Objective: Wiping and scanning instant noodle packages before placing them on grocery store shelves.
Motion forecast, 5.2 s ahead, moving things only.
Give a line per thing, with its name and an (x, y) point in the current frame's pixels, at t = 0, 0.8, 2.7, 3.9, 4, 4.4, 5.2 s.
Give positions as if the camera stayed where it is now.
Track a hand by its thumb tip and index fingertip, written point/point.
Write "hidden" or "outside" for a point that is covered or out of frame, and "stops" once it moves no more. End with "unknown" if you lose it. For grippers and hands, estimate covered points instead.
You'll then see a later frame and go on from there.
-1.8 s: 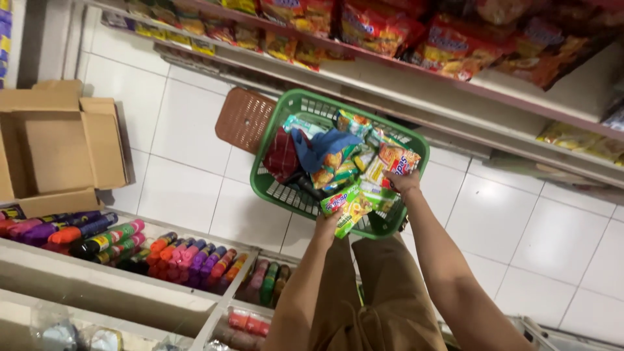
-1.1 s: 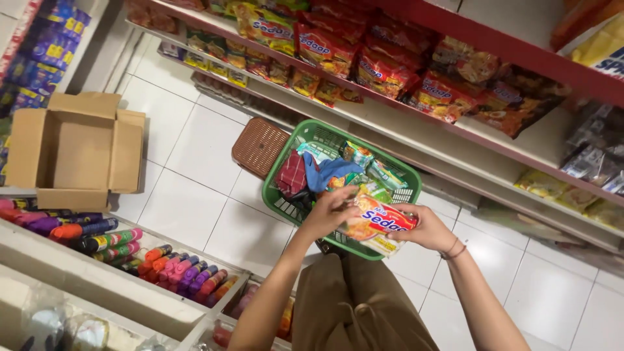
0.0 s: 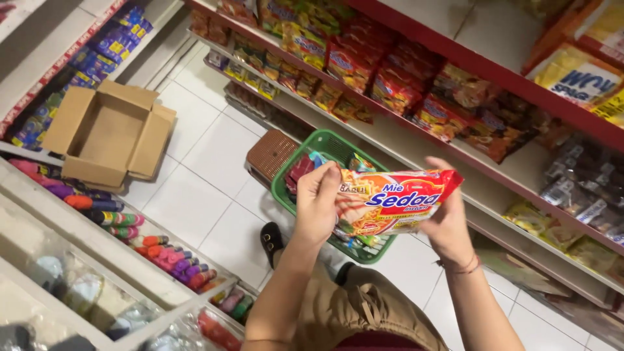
red and white Mie Sedaap noodle packet: (392, 201) outside hidden hidden hidden hidden hidden
green and yellow Soto noodle packet: hidden (339, 205) (339, 205) (332, 209) (332, 204) (349, 230) (348, 244)
left hand: (334, 165)/(338, 192) outside unknown
right hand: (420, 204)/(438, 166) outside (446, 148)/(457, 159) (348, 225)/(346, 220) (349, 220)/(347, 215) (366, 223)/(364, 216) (371, 233)/(362, 228)

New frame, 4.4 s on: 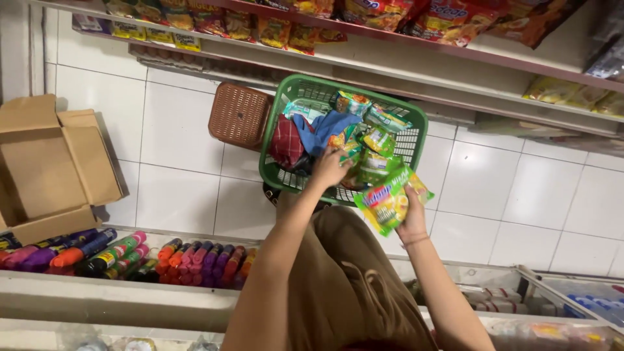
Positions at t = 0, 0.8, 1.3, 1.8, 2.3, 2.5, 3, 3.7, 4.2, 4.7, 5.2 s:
green and yellow Soto noodle packet: (392, 199) (396, 212) (424, 196) (389, 223) (422, 231) (433, 241) (467, 256) (409, 216) (417, 236) (420, 230) (422, 217)
blue cloth: (325, 129) (332, 130) (419, 265) (350, 316) (358, 283) outside (371, 344) outside outside (366, 319) (419, 339)
left hand: (352, 160)/(348, 155) (325, 142)/(329, 120) (399, 252)/(410, 230) (353, 221)/(335, 185) (353, 242)/(363, 234) (392, 290)/(399, 252) (362, 277)/(383, 274) (403, 306)/(436, 297) (364, 294)/(343, 217) (349, 292)/(377, 297) (407, 310)/(415, 238)
right hand: (408, 185)/(399, 176) (416, 192)/(403, 188) (420, 197)/(396, 183) (428, 220)/(399, 188) (488, 242)/(448, 205) (475, 247)/(437, 205) (573, 276)/(529, 200) (510, 255)/(463, 186) (528, 237)/(493, 171) (491, 242)/(441, 189) (419, 226)/(398, 187)

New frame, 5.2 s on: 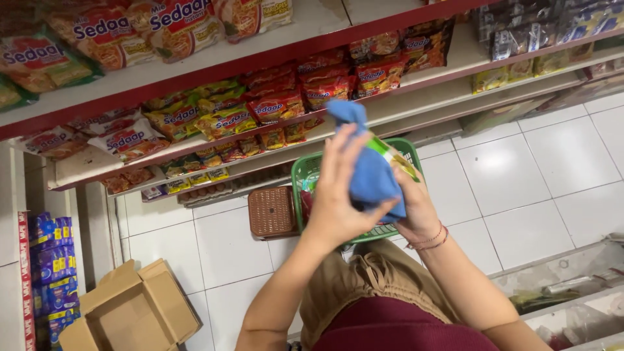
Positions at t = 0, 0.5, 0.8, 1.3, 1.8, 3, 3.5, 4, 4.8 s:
green and yellow Soto noodle packet: (398, 162) (355, 161) (403, 158) (354, 162) (419, 162) (495, 206) (483, 209) (468, 199) (436, 177)
blue cloth: (370, 171) (389, 181) (379, 224) (390, 183) (360, 222) (376, 157) (350, 180) stops
dark red checked cloth: (306, 203) (306, 203) (306, 203) (306, 203) (306, 203) (306, 203) (333, 162) (399, 142) (376, 198)
left hand: (391, 200)/(356, 133) (392, 203)/(403, 175) (374, 237)/(382, 225) (408, 208)/(405, 175) (368, 233)/(366, 220) (377, 175)/(359, 165) (335, 197)/(329, 185) (428, 214)/(408, 173) (380, 223)/(370, 204)
right hand: (396, 166)/(376, 151) (404, 170)/(383, 157) (443, 144)/(410, 133) (404, 178)/(385, 164) (467, 140)/(426, 128) (511, 205)/(503, 193) (497, 200)/(488, 192) (421, 213)/(414, 196) (473, 171)/(439, 159)

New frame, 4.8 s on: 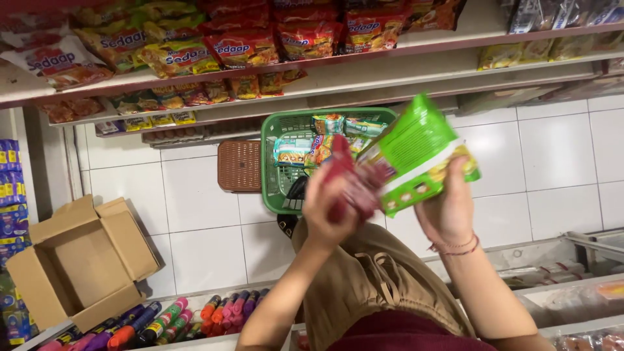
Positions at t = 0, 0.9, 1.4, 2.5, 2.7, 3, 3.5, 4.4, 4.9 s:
green and yellow Soto noodle packet: (419, 156) (389, 150) (390, 161) (389, 168) (365, 165) (365, 183) (366, 170) (389, 176) (394, 146)
dark red checked cloth: (348, 185) (371, 237) (372, 211) (297, 122) stops
black barcode scanner: (298, 189) (298, 189) (298, 189) (298, 189) (298, 189) (298, 189) (298, 189) (310, 172) (308, 159)
left hand: (354, 199)/(345, 177) (392, 226)/(396, 213) (401, 219)/(392, 196) (386, 216)/(373, 162) (361, 195)/(342, 156) (333, 170)/(346, 155) (321, 138)/(340, 127) (322, 174)/(321, 177) (310, 165)/(314, 170)
right hand: (459, 154)/(426, 136) (428, 175)/(386, 156) (414, 182)/(383, 169) (400, 173)/(392, 154) (387, 172)/(398, 144) (394, 163)/(369, 150) (408, 153)/(379, 149) (427, 156)/(399, 154) (437, 129)/(406, 125)

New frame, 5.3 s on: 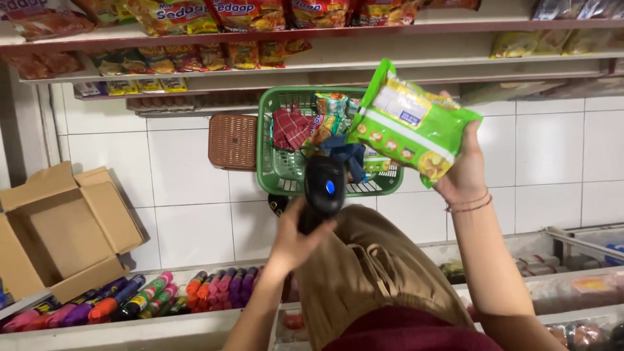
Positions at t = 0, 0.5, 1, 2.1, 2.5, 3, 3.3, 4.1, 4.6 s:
green and yellow Soto noodle packet: (411, 123) (416, 127) (420, 130) (365, 200) (351, 207) (354, 211) (361, 200) (390, 165) (389, 166)
black barcode scanner: (323, 190) (356, 225) (336, 208) (326, 145) (270, 144) (311, 138) (303, 119) (332, 205) (319, 216)
left hand: (332, 223)/(322, 201) (358, 275)/(357, 230) (348, 257)/(340, 220) (339, 198)/(307, 151) (314, 186)/(304, 169) (337, 188)/(329, 169) (330, 167)/(321, 153) (328, 244)/(326, 217) (321, 252)/(313, 229)
right hand: (478, 115)/(438, 93) (491, 121)/(441, 92) (429, 162)/(446, 117) (374, 198)/(375, 176) (382, 188)/(383, 188) (368, 235)/(360, 183) (369, 224)/(374, 177) (386, 192)/(402, 154) (389, 186)/(403, 153)

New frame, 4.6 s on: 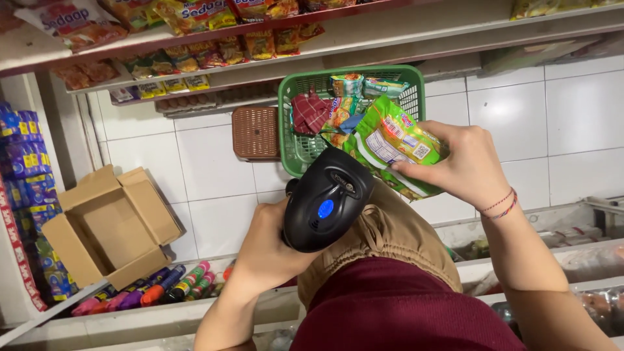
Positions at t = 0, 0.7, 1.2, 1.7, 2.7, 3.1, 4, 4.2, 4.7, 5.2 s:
green and yellow Soto noodle packet: (395, 146) (417, 162) (428, 176) (373, 152) outside outside hidden hidden hidden hidden
blue cloth: (350, 124) (350, 124) (350, 124) (350, 124) (350, 124) (350, 124) (350, 124) (350, 124) (350, 124) (401, 140)
dark red checked cloth: (310, 112) (310, 112) (310, 112) (310, 112) (310, 112) (310, 112) (310, 112) (310, 112) (310, 112) (324, 135)
black barcode scanner: (328, 200) (307, 154) (319, 173) (311, 167) (269, 136) stops
left hand: (332, 235)/(323, 213) (320, 168)/(307, 158) (340, 183)/(331, 173) (343, 164)/(342, 111) outside outside outside outside (313, 107)/(319, 91) (319, 165)/(315, 156)
right hand: (396, 167)/(409, 133) (423, 172)/(430, 152) (441, 169)/(429, 168) (369, 155)/(346, 188) outside outside unknown

